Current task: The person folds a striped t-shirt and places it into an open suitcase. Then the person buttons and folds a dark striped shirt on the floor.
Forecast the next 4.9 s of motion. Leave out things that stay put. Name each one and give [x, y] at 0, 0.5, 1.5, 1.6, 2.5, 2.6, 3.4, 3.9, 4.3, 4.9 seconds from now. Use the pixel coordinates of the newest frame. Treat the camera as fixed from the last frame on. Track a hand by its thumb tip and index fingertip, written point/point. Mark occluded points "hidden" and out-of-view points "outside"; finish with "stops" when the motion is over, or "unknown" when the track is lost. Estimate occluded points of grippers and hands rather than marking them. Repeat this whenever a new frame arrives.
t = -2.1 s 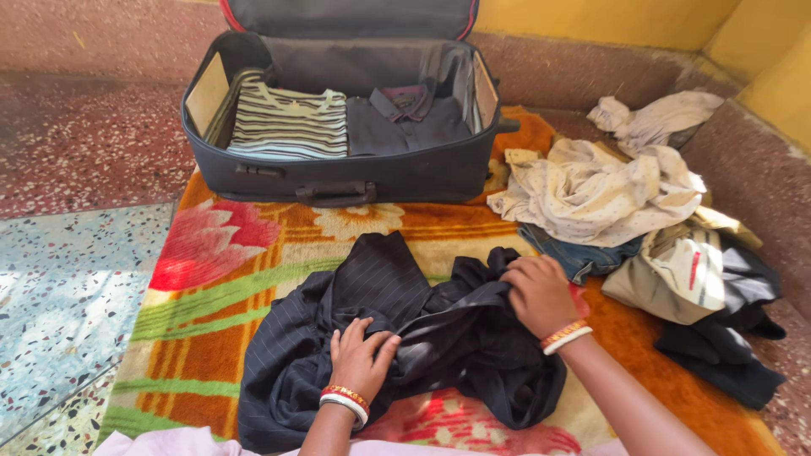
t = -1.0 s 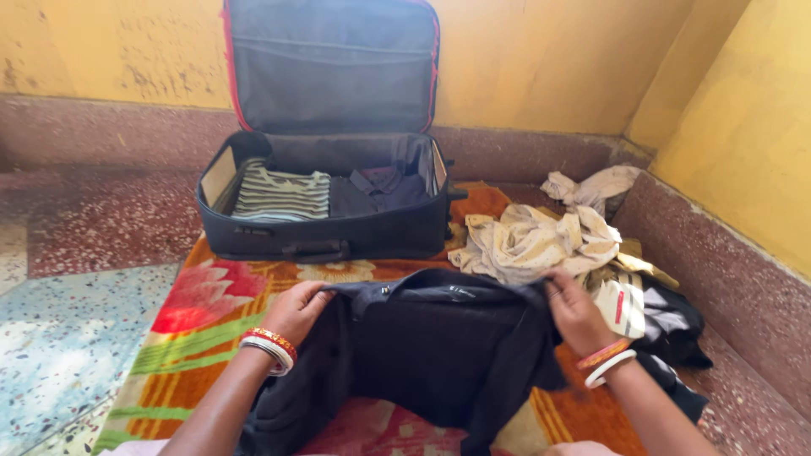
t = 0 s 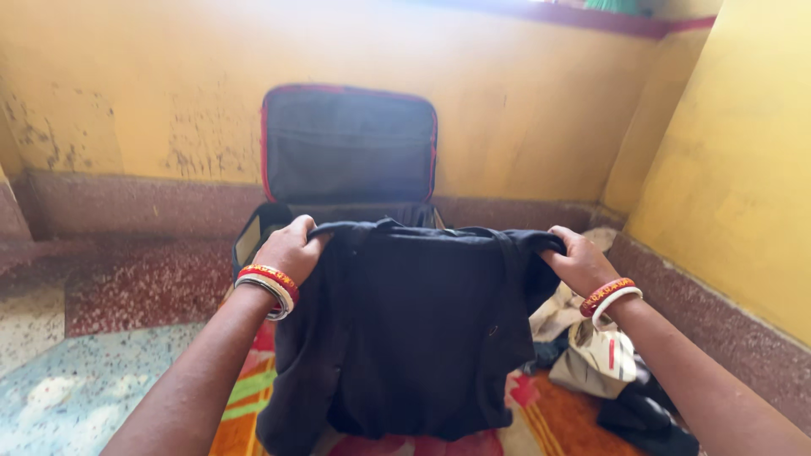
dark pinstriped shirt: [412, 336] [425, 309] [405, 413] [404, 386] [400, 391] [402, 392] [404, 400] [390, 400] [382, 388] [370, 387]
left hand: [327, 230]/[312, 233] [323, 159]/[315, 175] [310, 321]/[309, 317] [325, 303]/[316, 280] [334, 436]/[305, 428] [330, 437]/[299, 431] [333, 412]/[308, 413] [256, 386]/[259, 388] [352, 423]/[331, 421] [339, 438]/[337, 424]
right hand: [539, 248]/[542, 244] [559, 183]/[560, 174] [501, 309]/[500, 298] [481, 289]/[490, 267] [540, 349]/[543, 349] [548, 346]/[557, 334] [502, 429]/[516, 406] [517, 424]/[524, 410] [530, 349]/[539, 334] [427, 363]/[422, 343]

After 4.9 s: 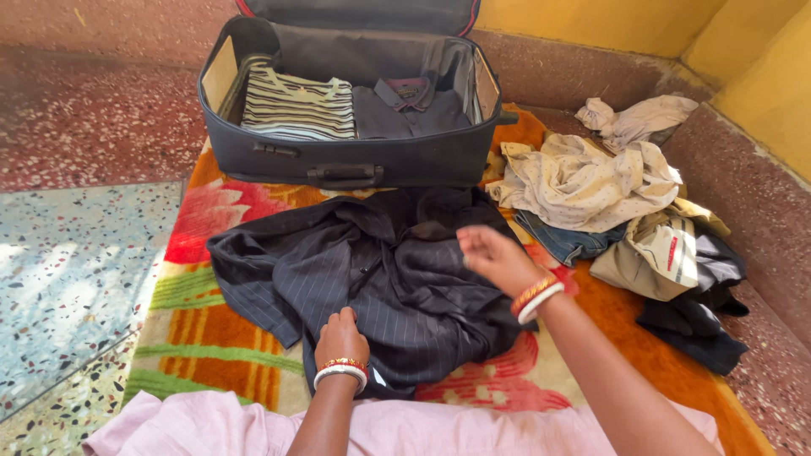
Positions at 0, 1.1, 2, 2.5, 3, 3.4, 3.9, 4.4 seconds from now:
left hand: [355, 332]/[351, 316] [362, 299]/[360, 303] [411, 345]/[402, 339] [408, 374]/[401, 369] [407, 322]/[400, 323] [407, 351]/[402, 345] [407, 345]/[406, 344] [409, 340]/[408, 338]
right hand: [466, 262]/[461, 237] [390, 353]/[392, 344] [493, 315]/[491, 305] [482, 371]/[475, 367] [427, 351]/[434, 338] [445, 337]/[443, 333] [455, 347]/[449, 341] [464, 332]/[456, 330]

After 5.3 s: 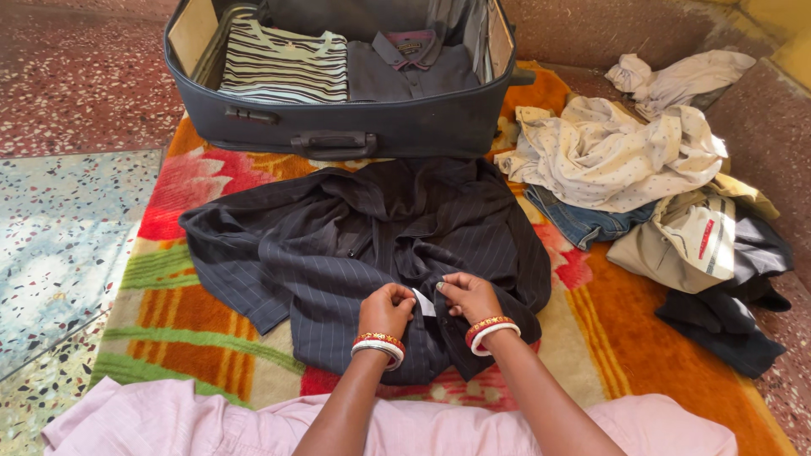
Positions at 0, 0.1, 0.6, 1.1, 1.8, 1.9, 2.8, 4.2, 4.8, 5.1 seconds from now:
dark pinstriped shirt: [395, 256] [395, 257] [394, 264] [398, 268] [403, 269] [403, 270] [404, 270] [413, 269] [408, 274] [404, 271]
left hand: [412, 298]/[411, 297] [410, 298]/[411, 297] [411, 325]/[412, 322] [416, 341]/[417, 337] [417, 345]/[420, 340] [418, 345]/[420, 341] [421, 342]/[421, 342] [406, 340]/[397, 332] [391, 340]/[367, 336] [376, 333]/[369, 331]
right hand: [440, 285]/[439, 283] [440, 285]/[440, 282] [428, 323]/[429, 312] [432, 348]/[430, 336] [434, 356]/[429, 346] [434, 353]/[431, 345] [428, 353]/[431, 349] [450, 363]/[456, 364] [419, 327]/[432, 322] [435, 333]/[440, 331]

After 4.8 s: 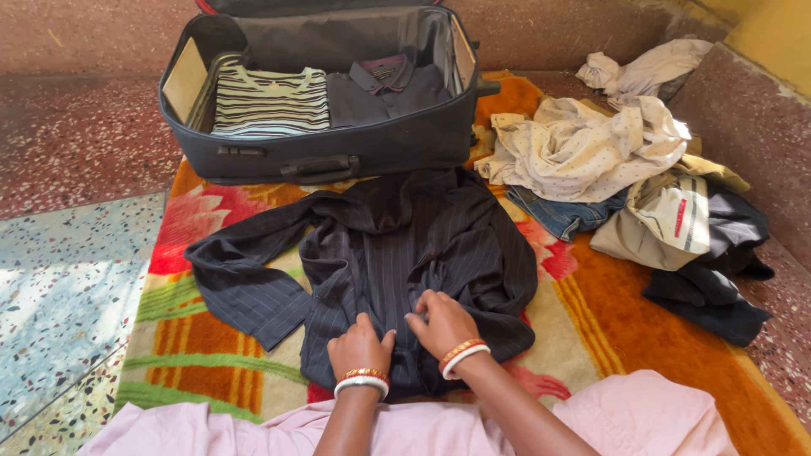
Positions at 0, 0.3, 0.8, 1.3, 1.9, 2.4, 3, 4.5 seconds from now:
left hand: [390, 334]/[368, 334] [376, 330]/[369, 329] [373, 340]/[373, 330] [393, 327]/[385, 327] [394, 338]/[384, 335] [409, 294]/[407, 293] [421, 299]/[422, 295] [418, 297]/[419, 298]
right hand: [413, 318]/[426, 313] [433, 325]/[438, 324] [436, 323]/[434, 319] [437, 322]/[435, 317] [430, 317]/[427, 312] [441, 304]/[438, 299] [436, 305]/[432, 297] [436, 304]/[439, 303]

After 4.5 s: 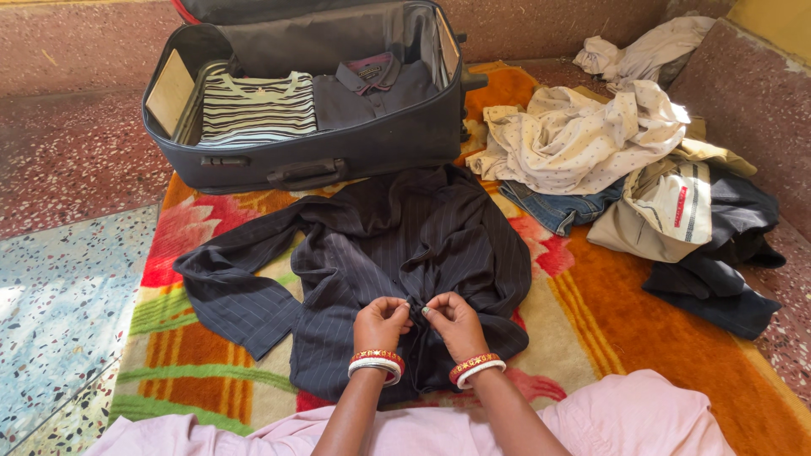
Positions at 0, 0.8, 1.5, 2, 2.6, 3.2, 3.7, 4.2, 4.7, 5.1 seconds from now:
left hand: [405, 304]/[406, 305] [410, 307]/[409, 306] [408, 309]/[392, 298] [383, 333]/[388, 333] [384, 303]/[384, 297] [382, 347]/[383, 344] [397, 327]/[398, 324] [401, 331]/[401, 329] [404, 333]/[404, 333] [396, 331]/[396, 331]
right hand: [426, 311]/[429, 310] [420, 319]/[420, 313] [424, 312]/[425, 305] [434, 352]/[436, 348] [433, 298]/[439, 299] [431, 327]/[432, 323] [425, 332]/[421, 326] [422, 335]/[420, 329] [413, 340]/[417, 336] [412, 342]/[413, 335]

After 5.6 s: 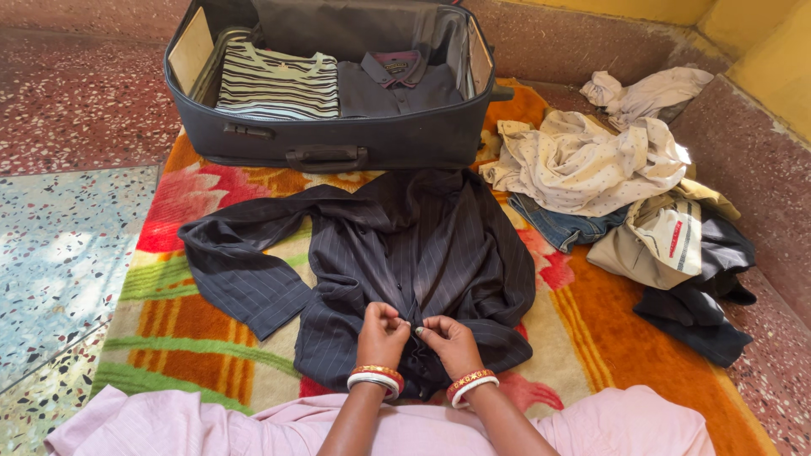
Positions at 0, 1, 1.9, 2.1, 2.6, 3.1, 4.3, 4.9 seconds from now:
dark pinstriped shirt: [402, 274] [397, 273] [403, 274] [407, 275] [412, 286] [414, 288] [418, 283] [419, 284]
left hand: [407, 321]/[394, 313] [391, 276]/[394, 260] [395, 286]/[394, 286] [412, 283]/[411, 283] [438, 311]/[438, 309] stops
right hand: [420, 330]/[420, 327] [408, 288]/[409, 276] [437, 293]/[435, 288] [454, 293]/[453, 286] [461, 320]/[459, 310] [459, 320]/[457, 310] [457, 315]/[452, 308] [456, 316]/[449, 312]

